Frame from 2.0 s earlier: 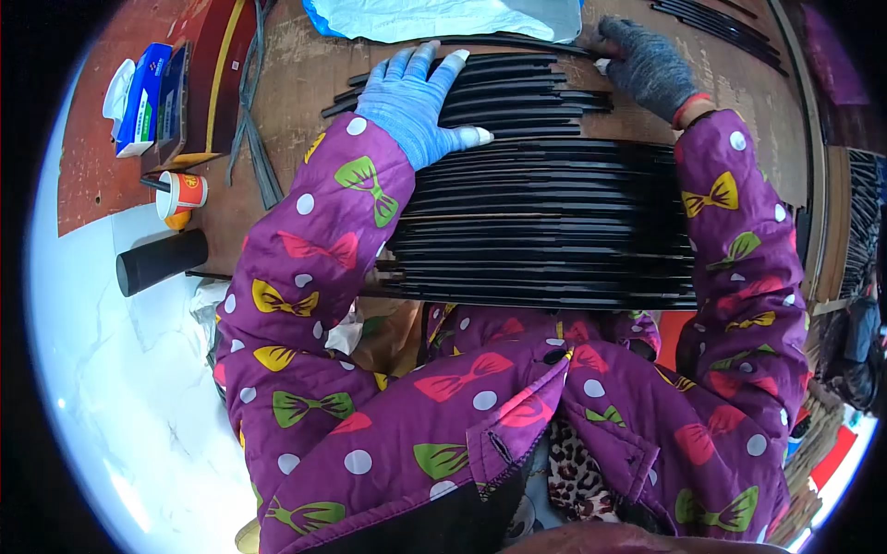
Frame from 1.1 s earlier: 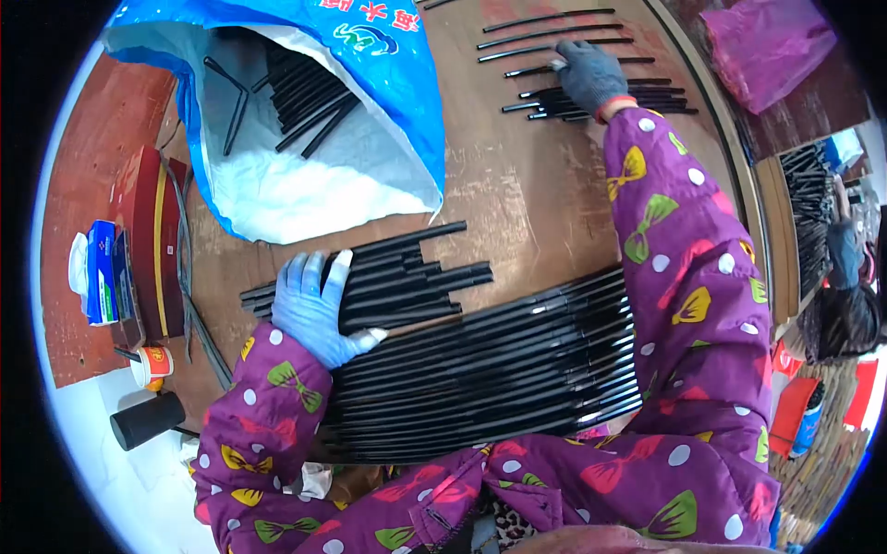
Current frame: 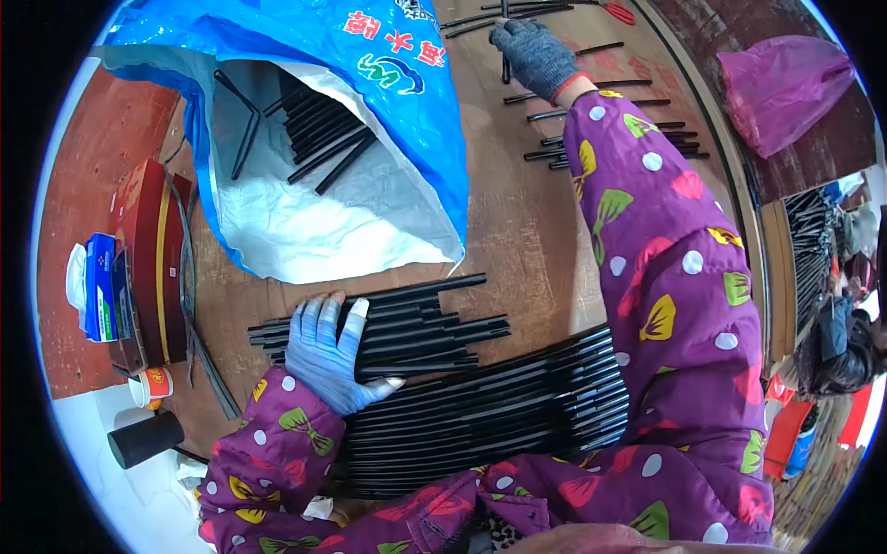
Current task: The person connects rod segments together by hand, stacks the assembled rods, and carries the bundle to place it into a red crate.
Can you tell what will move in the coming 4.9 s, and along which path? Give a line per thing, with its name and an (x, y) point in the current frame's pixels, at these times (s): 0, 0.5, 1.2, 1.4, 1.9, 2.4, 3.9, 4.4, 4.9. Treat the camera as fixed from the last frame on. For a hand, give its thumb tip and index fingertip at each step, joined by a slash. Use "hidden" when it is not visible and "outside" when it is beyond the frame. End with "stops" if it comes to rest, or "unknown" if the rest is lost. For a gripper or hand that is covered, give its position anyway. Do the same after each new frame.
bunch of thin black rods: (506, 15) (525, 31) (601, 143) (620, 159) (603, 166) (640, 227) stops
thick black rod segment: hidden hidden hidden hidden hidden hidden (412, 403) (427, 445) (433, 434)
thin black rod segment: hidden hidden hidden hidden hidden (714, 269) (617, 413) (622, 423) (607, 377)
left hand: (390, 380)/(360, 302) (391, 381)/(363, 304) (386, 379)/(363, 304) (385, 378)/(362, 303) (385, 376)/(362, 302) (385, 376)/(362, 300) (394, 422)/(385, 400) (407, 452)/(410, 444) (407, 446)/(406, 436)
right hand: (512, 51)/(498, 36) (546, 43)/(537, 33) (582, 158)/(575, 144) (589, 182)/(581, 165) (613, 144)/(608, 131) (648, 252)/(644, 237) (597, 413)/(599, 397) (598, 422)/(595, 411) (690, 369)/(698, 349)

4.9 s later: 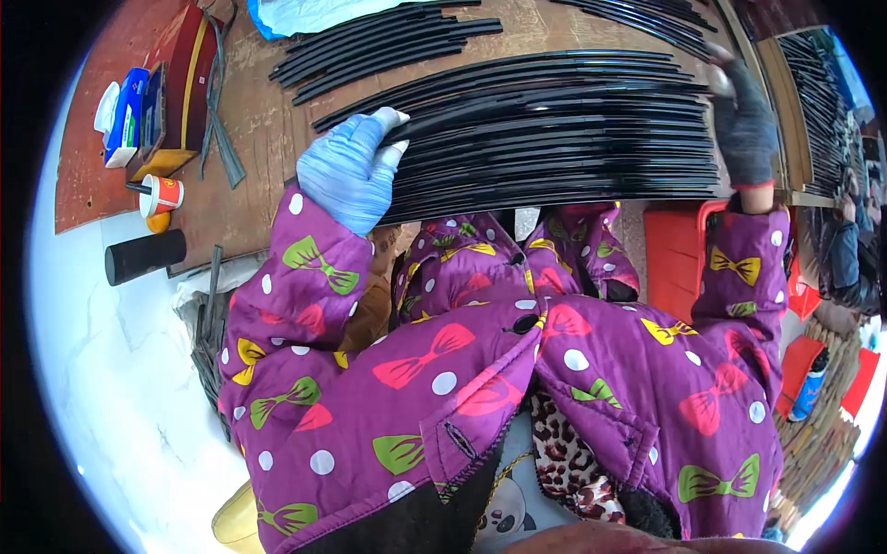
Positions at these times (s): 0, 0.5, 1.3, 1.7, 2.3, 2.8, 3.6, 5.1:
thick black rod segment: (430, 118) (437, 134) (439, 138) (425, 158) (437, 143) (460, 144) (445, 157) hidden
thin black rod segment: (624, 89) (619, 114) (605, 121) (600, 132) (612, 122) (607, 116) (659, 131) hidden
left hand: (397, 140)/(398, 114) (399, 153)/(406, 134) (398, 158)/(395, 148) (381, 169)/(376, 168) (389, 164)/(388, 148) (385, 162)/(392, 158) (319, 179)/(329, 171) (374, 126)/(371, 107)
right hand: (708, 77)/(709, 53) (697, 110)/(687, 100) (658, 119)/(645, 119) (667, 121)/(656, 119) (672, 116)/(665, 113) (661, 108)/(652, 106) (743, 133)/(734, 127) (643, 112)/(637, 87)

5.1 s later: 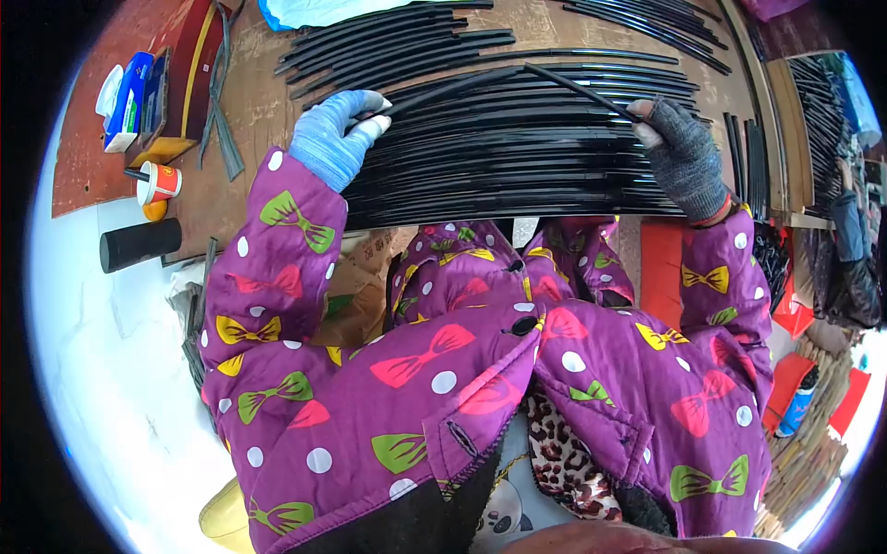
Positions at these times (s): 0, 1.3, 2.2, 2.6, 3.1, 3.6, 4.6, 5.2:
thick black rod segment: (423, 98) (441, 123) (436, 140) (446, 150) (441, 167) (425, 169) (415, 149) (430, 148)
thin black rod segment: (631, 115) (644, 137) (635, 117) (634, 134) (553, 159) (601, 140) (601, 134) (608, 134)
left hand: (381, 123)/(378, 104) (406, 141)/(403, 125) (393, 159)/(393, 142) (401, 168)/(403, 153) (431, 176)/(434, 157) (383, 180)/(382, 174) (377, 160)/(377, 144) (379, 162)/(379, 155)
right hand: (641, 128)/(637, 105) (656, 147)/(647, 130) (727, 110)/(728, 93) (722, 131)/(707, 123) (592, 155)/(575, 147) (688, 137)/(671, 129) (688, 140)/(677, 133) (690, 137)/(680, 130)

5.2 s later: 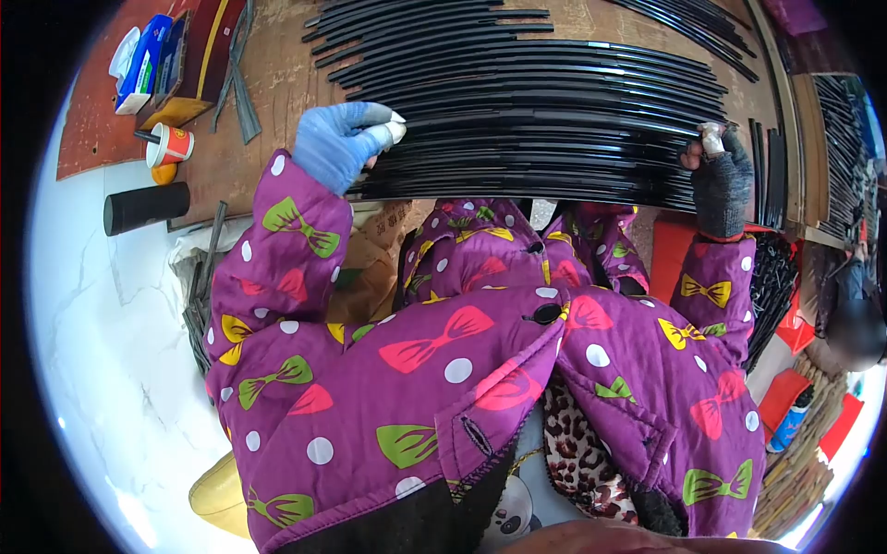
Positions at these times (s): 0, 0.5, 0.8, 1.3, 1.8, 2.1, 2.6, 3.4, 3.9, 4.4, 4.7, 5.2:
thick black rod segment: (450, 118) (467, 115) (477, 116) (476, 117) (484, 119) (469, 103) hidden hidden hidden hidden hidden hidden
thin black rod segment: (631, 122) (659, 128) (663, 125) (658, 123) (674, 126) (681, 124) hidden hidden hidden hidden hidden hidden
thick black rod segment: hidden hidden hidden hidden hidden hidden hidden (428, 54) (444, 84) (455, 90) (456, 90) (469, 105)
thin black rod segment: hidden hidden hidden hidden hidden hidden hidden (681, 34) (654, 106) (660, 119) (656, 120) (680, 116)
left hand: (397, 128)/(397, 121) (390, 124)/(392, 111) (396, 132)/(398, 124) (396, 128)/(399, 121) (378, 122)/(380, 114) (359, 120)/(361, 111) (391, 72)/(387, 61) (384, 75)/(378, 54) (401, 106)/(400, 90) (405, 112)/(406, 86) (406, 106)/(409, 88) (424, 116)/(431, 101)
right hand: (712, 134)/(702, 126) (733, 144)/(726, 134) (729, 137)/(720, 124) (727, 130)/(718, 122) (753, 139)/(741, 126) (763, 145)/(759, 136) (728, 79)/(730, 67) (687, 36)/(673, 11) (664, 116)/(658, 97) (665, 125)/(658, 107) stops

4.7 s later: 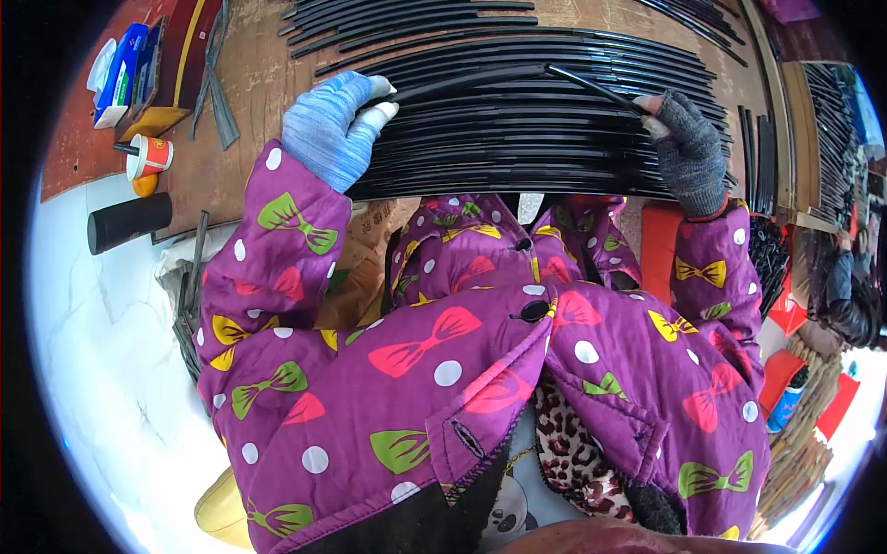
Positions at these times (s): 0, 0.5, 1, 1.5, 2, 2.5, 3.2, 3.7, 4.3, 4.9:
thick black rod segment: (437, 86) (450, 100) (450, 104) (445, 103) (404, 131) (418, 118) (441, 118) (445, 71) hidden hidden
thin black rod segment: (646, 112) (671, 109) (652, 98) (639, 103) (563, 117) (619, 112) (674, 133) (647, 74) hidden hidden
thick black rod segment: hidden hidden hidden hidden hidden hidden hidden hidden (444, 27) (442, 58)
thin black rod segment: hidden hidden hidden hidden hidden hidden hidden hidden (686, 12) (659, 83)
left hand: (385, 104)/(388, 85) (404, 114)/(411, 98) (393, 119)/(402, 108) (393, 123)/(394, 107) (457, 127)/(453, 111) (383, 124)/(378, 115) (328, 135)/(334, 127) (350, 91)/(346, 83) (406, 42)/(390, 24) (382, 86)/(387, 70)
right hand: (650, 118)/(643, 98) (656, 115)/(644, 95) (748, 112)/(734, 99) (719, 114)/(703, 101) (607, 120)/(591, 109) (707, 122)/(692, 114) (759, 152)/(752, 143) (719, 80)/(724, 79) (693, 15)/outside (665, 92)/(659, 73)

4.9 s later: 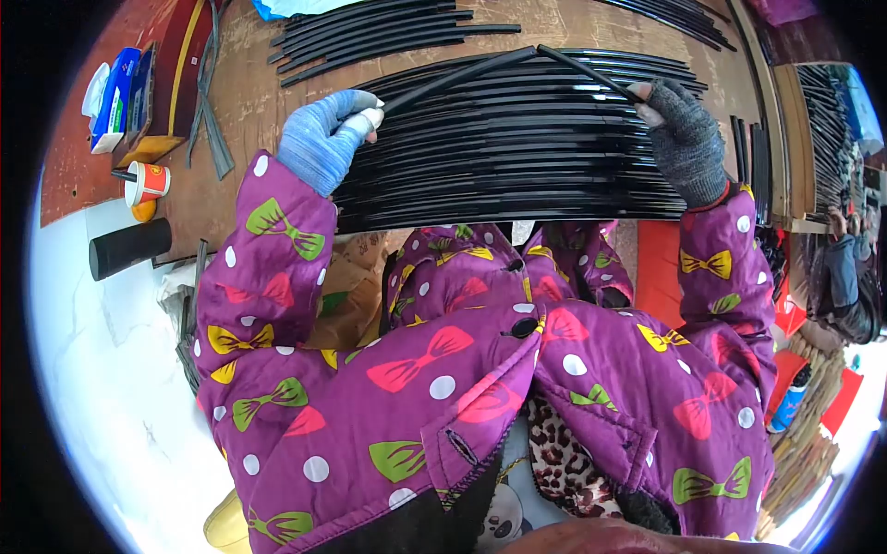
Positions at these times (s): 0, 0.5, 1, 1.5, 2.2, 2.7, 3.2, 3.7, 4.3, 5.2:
thick black rod segment: (430, 89) (429, 104) (441, 125) (433, 132) (435, 146) (411, 156) (427, 149) (425, 137) hidden hidden
thin black rod segment: (638, 98) (638, 117) (641, 130) (624, 119) (555, 137) (595, 134) (653, 147) (648, 124) hidden hidden
thick black rod segment: hidden hidden hidden hidden hidden hidden hidden hidden (386, 54) (456, 121)
thin black rod segment: hidden hidden hidden hidden hidden hidden hidden hidden (652, 14) (650, 129)
left hand: (375, 118)/(379, 102) (377, 125)/(375, 106) (388, 143)/(394, 129) (385, 150)/(387, 134) (414, 152)/(421, 136) (369, 164)/(369, 159) (332, 171)/(334, 163) (332, 160)/(330, 154) (360, 63)/(360, 42) (410, 132)/(416, 111)
right hand: (644, 106)/(637, 88) (638, 122)/(631, 106) (638, 135)/(630, 117) (702, 106)/(715, 84) (604, 131)/(586, 124) (679, 135)/(660, 125) (735, 160)/(726, 148) (723, 124)/(726, 120) (671, 25)/(662, 3) (639, 131)/(626, 113)

